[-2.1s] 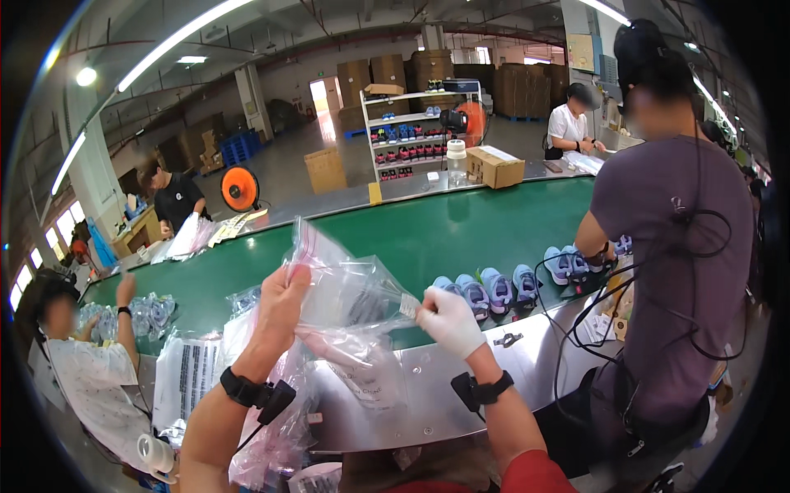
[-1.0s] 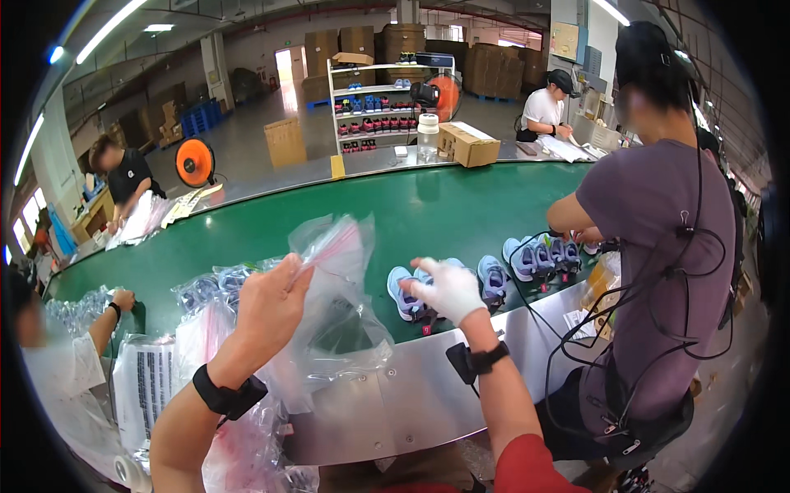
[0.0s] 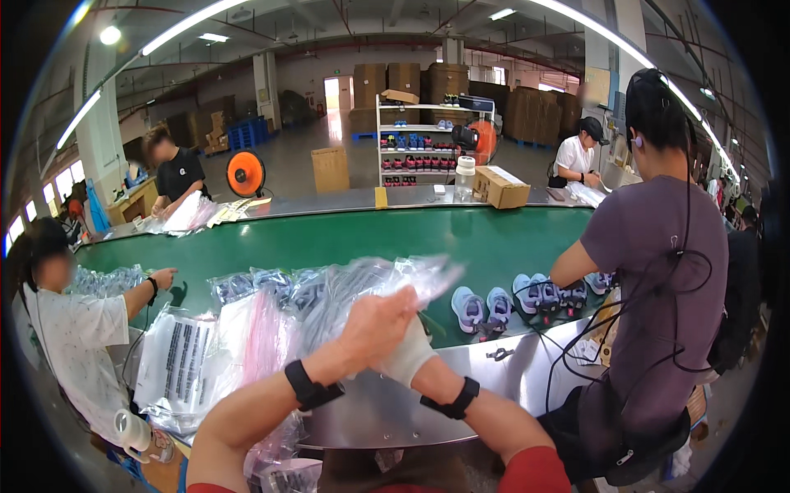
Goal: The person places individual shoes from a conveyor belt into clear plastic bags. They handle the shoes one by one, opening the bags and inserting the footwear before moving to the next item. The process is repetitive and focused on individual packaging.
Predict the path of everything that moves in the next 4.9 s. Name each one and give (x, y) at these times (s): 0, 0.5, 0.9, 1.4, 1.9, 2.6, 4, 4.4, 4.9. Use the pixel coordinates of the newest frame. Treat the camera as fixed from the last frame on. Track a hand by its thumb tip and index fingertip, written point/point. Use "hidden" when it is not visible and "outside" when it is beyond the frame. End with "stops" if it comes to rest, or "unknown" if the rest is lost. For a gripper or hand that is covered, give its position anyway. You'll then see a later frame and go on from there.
bunch of clear zip bags: (401, 286) (379, 306) (394, 301) (338, 305) (334, 328) (337, 307) (413, 310) (414, 332) (380, 313)
pair of light blue sneakers: (343, 306) (374, 303) (356, 292) (319, 277) stops
pair of light blue sneakers: (481, 308) (481, 308) (481, 308) (481, 308) (481, 308) (481, 308) (364, 313) (324, 276) (324, 276)
clear zip bag: (346, 302) (379, 300) (358, 290) (319, 277) stops
clear zip bag: hidden hidden hidden hidden (384, 315) (364, 311) (366, 310) (324, 276) (324, 276)
left hand: (413, 305)/(408, 303) (349, 308)/(347, 310) (391, 330)/(380, 324) (341, 268)/(347, 273) (324, 269)/(324, 278) (327, 282)/(316, 291) (410, 323)/(409, 320) (394, 340)/(391, 339) (390, 317)/(383, 310)
right hand: (355, 343)/(366, 331) (372, 329)/(371, 309) (343, 319)/(340, 310) (362, 321)/(355, 319) (410, 304)/(417, 294) (335, 350)/(339, 344) (361, 356)/(371, 345) (361, 350)/(359, 338) (338, 301)/(340, 295)

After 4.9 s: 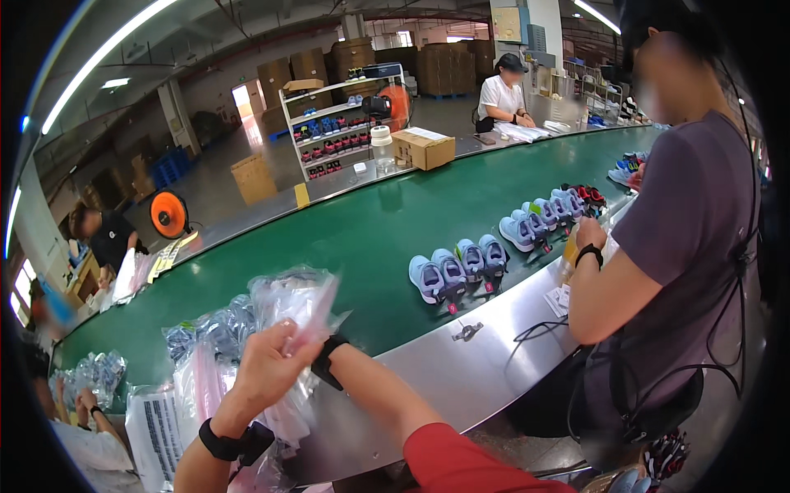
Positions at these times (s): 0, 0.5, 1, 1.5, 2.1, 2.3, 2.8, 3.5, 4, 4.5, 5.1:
bunch of clear zip bags: (302, 345) (313, 360) (314, 341) (290, 353) (278, 344) (279, 346) (311, 330) (295, 336) (295, 338) (289, 363) (297, 351)
pair of light blue sneakers: (437, 275) (437, 275) (437, 275) (437, 275) (403, 280) (383, 262) (299, 345) (308, 323) (287, 284) (250, 329) (250, 329)
clear zip bag: hidden hidden (359, 337) (325, 338) (322, 335) (323, 338) (293, 343) (307, 322) (290, 280) (250, 327) (250, 327)
left hand: (314, 347)/(306, 341) (292, 319)/(302, 320) (309, 333)/(312, 342) (277, 324)/(272, 338) (276, 315)/(266, 330) (279, 307)/(269, 321) (348, 343)/(339, 348) (295, 366)/(298, 361) (302, 334)/(294, 340) (269, 318)/(276, 328) (289, 318)/(291, 334)
right hand: (277, 328)/(279, 321) (303, 360)/(299, 367) (307, 370)/(301, 351) (297, 373)/(301, 366) (391, 307)/(404, 294) (417, 262)/(400, 266) (331, 384)/(342, 360) (320, 357)/(319, 333) (276, 297)/(277, 282) (313, 357)/(307, 353) (313, 354)/(307, 344)

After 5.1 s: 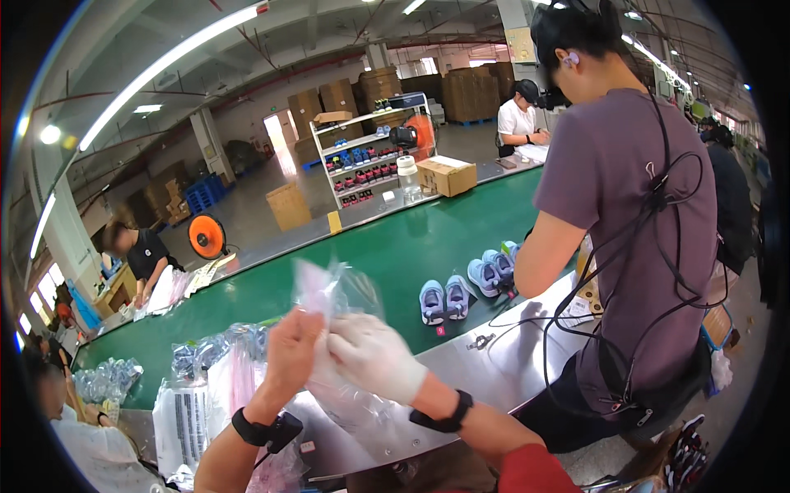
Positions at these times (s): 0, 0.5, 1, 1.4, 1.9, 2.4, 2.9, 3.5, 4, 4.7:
bunch of clear zip bags: (323, 345) (334, 363) (307, 337) (308, 349) (321, 337) (374, 341) (337, 345) (350, 371) (347, 346) (298, 350)
pair of light blue sneakers: (444, 299) (444, 299) (444, 299) (421, 300) (375, 325) (339, 363) (329, 313) (256, 332) stops
clear zip bag: (348, 314) (332, 352) (347, 338) (352, 340) (360, 354) (338, 359) (330, 314) (256, 330) stops
clear zip bag: hidden hidden hidden hidden hidden hidden hidden hidden (384, 340) (336, 343)
left hand: (319, 317)/(320, 331) (340, 400)/(335, 402) (303, 304)/(293, 319) (309, 308)/(299, 322) (323, 299)/(319, 309) (395, 370)/(401, 363) (362, 359)/(352, 360) (350, 329)/(352, 334) (342, 327)/(343, 325) (295, 311)/(287, 325)
right hand: (338, 351)/(333, 341) (334, 363)/(328, 361) (399, 292)/(408, 283) (410, 327)/(420, 318) (450, 322)/(439, 292) (358, 392)/(346, 376) (327, 324)/(333, 307) (344, 368)/(340, 370) (344, 368)/(336, 351) (344, 359)/(342, 351)

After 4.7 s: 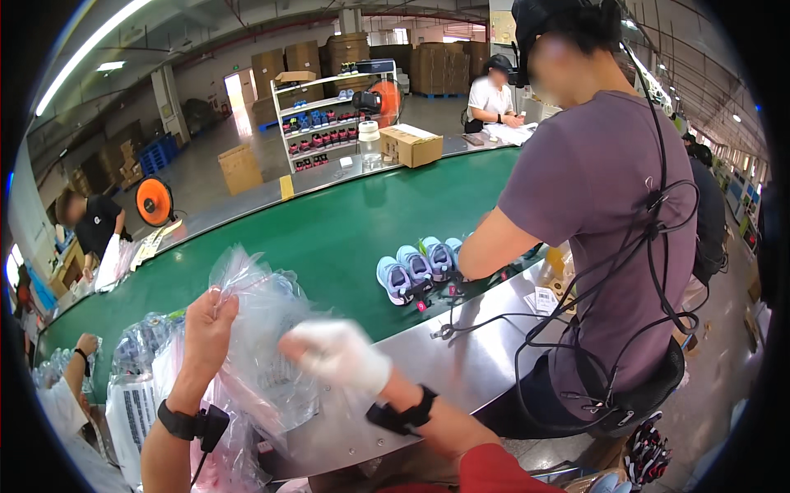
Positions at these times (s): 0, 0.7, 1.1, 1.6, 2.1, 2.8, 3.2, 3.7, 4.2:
bunch of clear zip bags: (241, 345) (258, 346) (274, 355) (345, 372) (255, 344) (250, 356) (350, 396) (252, 342) (265, 342)
pair of light blue sneakers: (404, 274) (375, 274) (301, 359) (309, 360) (283, 296) (274, 301) (263, 307) stops
pair of light blue sneakers: (444, 258) (444, 258) (444, 258) (444, 258) (444, 258) (444, 258) (444, 258) (444, 258) (403, 272)
clear zip bag: (281, 339) (294, 342) (266, 385) (303, 359) (285, 293) (276, 299) (263, 307) stops
clear zip bag: hidden hidden hidden hidden hidden (293, 329) (314, 354) (288, 323) (304, 324)
left hand: (236, 299)/(228, 315) (255, 305)/(249, 315) (291, 331)/(289, 333) (365, 407)/(352, 405) (254, 318)/(255, 323) (213, 307)/(221, 319) (374, 458)/(391, 445) (250, 296)/(240, 312) (256, 316)/(248, 327)
right hand: (291, 358)/(289, 347) (393, 274)/(389, 275) (324, 371)/(335, 356) (301, 358)/(297, 344) (275, 319)/(278, 306) (341, 317)/(346, 311) (291, 362)/(286, 352) (315, 328)/(311, 317) (391, 298)/(404, 289)

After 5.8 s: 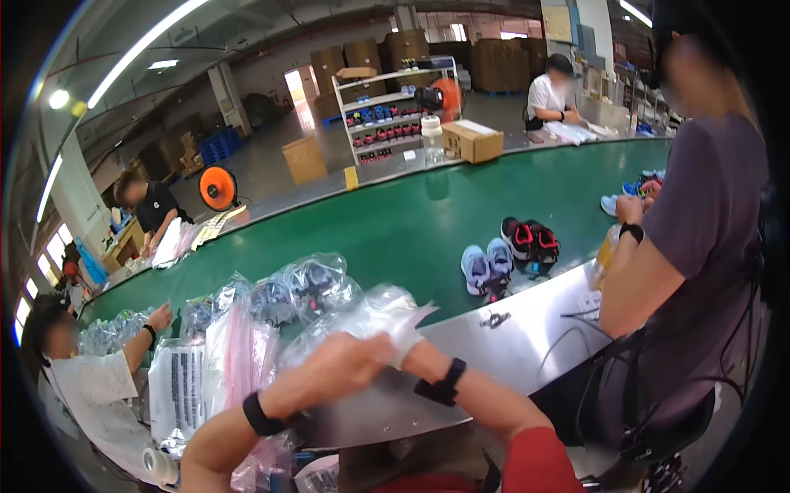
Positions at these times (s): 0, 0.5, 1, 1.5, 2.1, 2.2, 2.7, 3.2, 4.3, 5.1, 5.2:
bunch of clear zip bags: (383, 323) (399, 322) (401, 320) (384, 328) (299, 321) (303, 322) (311, 332) (400, 358) (334, 330) (384, 334) (383, 339)
pair of light blue sneakers: (339, 335) (350, 334) (337, 342) (352, 313) (355, 275) (255, 296) stops
pair of light blue sneakers: (486, 266) (486, 266) (486, 266) (486, 266) (486, 266) (486, 266) (486, 266) (486, 266) (428, 256) (318, 342) (329, 332)
clear zip bag: (339, 330) (356, 324) (340, 338) (353, 309) (361, 285) (255, 296) stops
clear zip bag: hidden hidden hidden hidden hidden hidden (347, 301) (368, 318) (318, 361) (313, 340) (319, 332)
left hand: (385, 361)/(384, 354) (416, 359)/(420, 348) (413, 334)/(405, 331) (388, 360)/(377, 357) (284, 276)/(292, 286) (292, 276)/(302, 284) (280, 275)/(288, 291) (405, 416)/(412, 409) (330, 283)/(322, 293) (443, 365)/(444, 357) (435, 380)/(437, 374)
right hand: (357, 337)/(349, 336) (325, 372)/(325, 367) (317, 380)/(312, 369) (357, 293)/(330, 293) (351, 321)/(356, 310) (353, 316)/(356, 314) (400, 295)/(409, 290) (350, 341)/(352, 330) (453, 259)/(449, 254) (383, 375)/(369, 356) (386, 344)/(375, 325)

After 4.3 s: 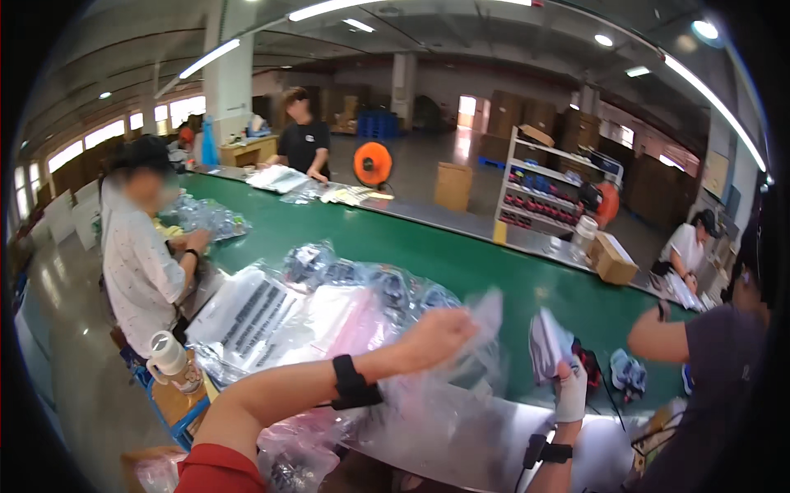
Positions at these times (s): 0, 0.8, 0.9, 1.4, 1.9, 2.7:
bunch of clear zip bags: (451, 364) (486, 389) (485, 394) (479, 363) (475, 399) (226, 186)
pair of light blue sneakers: (551, 346) (446, 369) (461, 367) (493, 312) (492, 327) (492, 327)
clear zip bag: (451, 388) (450, 368) (464, 365) (494, 312) (491, 330) (491, 330)
left hand: (476, 326)/(459, 328) (513, 438)/(516, 432) (503, 446)/(504, 442) (496, 362)/(487, 360) (484, 407)/(477, 408) (189, 84)/(188, 106)
right hand: (560, 359)/(557, 352) (455, 419)/(452, 397) (477, 397)/(476, 376) (461, 329)/(470, 327) (509, 410)/(503, 409) (515, 431)/(506, 430)

